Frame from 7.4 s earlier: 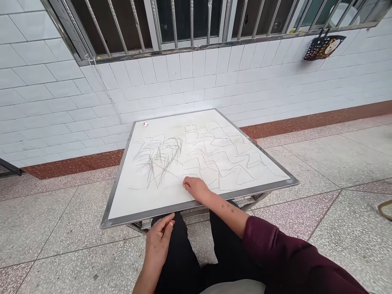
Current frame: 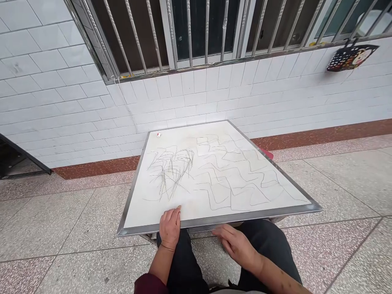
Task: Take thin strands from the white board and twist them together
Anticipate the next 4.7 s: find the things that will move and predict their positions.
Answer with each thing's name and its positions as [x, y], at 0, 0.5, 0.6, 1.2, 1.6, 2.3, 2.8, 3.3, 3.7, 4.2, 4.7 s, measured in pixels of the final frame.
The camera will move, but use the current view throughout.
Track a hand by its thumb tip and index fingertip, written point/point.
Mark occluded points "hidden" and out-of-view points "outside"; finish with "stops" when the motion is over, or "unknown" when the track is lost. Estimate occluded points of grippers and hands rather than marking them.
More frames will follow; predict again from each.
thin wire strand: hidden [181, 184] [181, 185] [179, 188] [181, 189] [193, 218] [210, 222] [216, 231] [227, 238] [232, 236] [214, 224]
left hand: [178, 213]/[181, 206] [178, 213]/[181, 206] [178, 213]/[181, 206] [178, 213]/[181, 207] [178, 213]/[182, 208] [193, 214]/[188, 204] [210, 231]/[209, 227] [216, 242]/[220, 239] [232, 265]/[236, 272] [218, 252]/[219, 248] [210, 228]/[205, 215]
right hand: [223, 237]/[212, 235] [181, 186]/[182, 186] [182, 186]/[182, 187] [180, 189]/[180, 191] [182, 190]/[181, 192] [199, 236]/[200, 238] [209, 224]/[209, 220] [215, 220]/[211, 221] [225, 212]/[223, 218] [228, 212]/[225, 215] [217, 225]/[216, 225]

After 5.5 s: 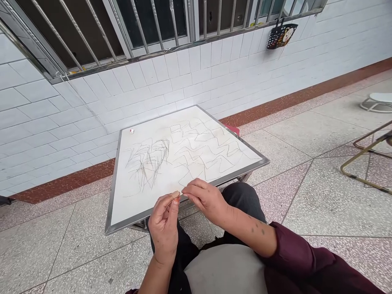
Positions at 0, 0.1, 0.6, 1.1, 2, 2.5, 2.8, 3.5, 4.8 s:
thin wire strand: [181, 194] [180, 194] [180, 201] [175, 203] [193, 204] [191, 203] [181, 195] [174, 203] [173, 204]
left hand: [176, 202]/[177, 195] [174, 204]/[175, 196] [170, 216]/[173, 206] [165, 220]/[158, 207] [193, 210]/[182, 192] [193, 210]/[184, 192] [185, 201]/[175, 185] [170, 194]/[156, 181] [167, 197]/[156, 185]
right hand: [188, 194]/[182, 194] [189, 194]/[182, 192] [194, 193]/[183, 196] [193, 193]/[183, 196] [186, 191]/[183, 193] [184, 191]/[181, 189] [186, 187]/[180, 180] [175, 207]/[175, 207] [178, 208]/[175, 209]

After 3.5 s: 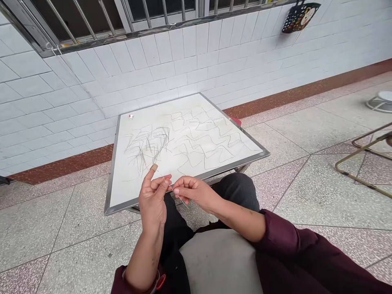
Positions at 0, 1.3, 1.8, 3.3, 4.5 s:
thin wire strand: [173, 188] [172, 188] [174, 191] [172, 190] [182, 187]
left hand: [169, 178]/[155, 166] [166, 181]/[155, 170] [167, 183]/[163, 175] [170, 185]/[166, 180] [176, 188]/[170, 179]
right hand: [174, 191]/[174, 191] [177, 193]/[174, 194] [177, 192]/[175, 193] [177, 194]/[173, 197] [188, 186]/[187, 184]

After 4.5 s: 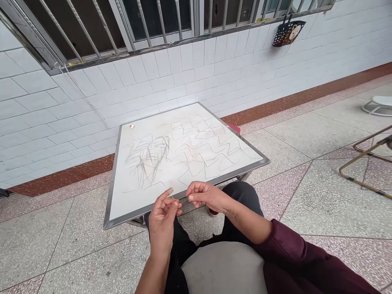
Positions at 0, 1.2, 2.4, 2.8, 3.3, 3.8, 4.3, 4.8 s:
thin wire strand: [183, 199] [190, 196] [183, 198] [180, 196] [178, 195] [181, 193] [185, 196] [175, 201]
left hand: [177, 200]/[171, 191] [189, 199]/[182, 186] [193, 206]/[196, 209] [171, 197]/[173, 185] [171, 193]/[171, 183] [172, 197]/[174, 180] [166, 191]/[164, 178] [164, 192]/[163, 179]
right hand: [189, 198]/[188, 196] [190, 188]/[189, 188] [183, 194]/[183, 198] [187, 197]/[185, 198] [184, 198]/[180, 192] [187, 196]/[182, 192] [196, 186]/[194, 178] [182, 204]/[182, 200]

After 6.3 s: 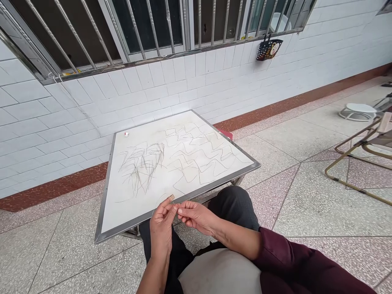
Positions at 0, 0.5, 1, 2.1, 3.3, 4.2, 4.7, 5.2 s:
thin wire strand: [178, 210] [177, 210] [174, 214] [173, 207] [178, 187] [172, 185] [171, 185] [175, 183]
left hand: [176, 205]/[172, 197] [176, 205]/[171, 196] [172, 205]/[169, 195] [168, 194]/[168, 190] [175, 183]/[174, 178] [162, 184]/[164, 176] [165, 184]/[168, 177] [172, 184]/[175, 178]
right hand: [178, 211]/[179, 212] [177, 214]/[178, 214] [176, 220]/[177, 216] [180, 206]/[179, 208] [193, 210]/[195, 212] [180, 184]/[177, 180] [178, 182]/[172, 181] [179, 189]/[173, 185]

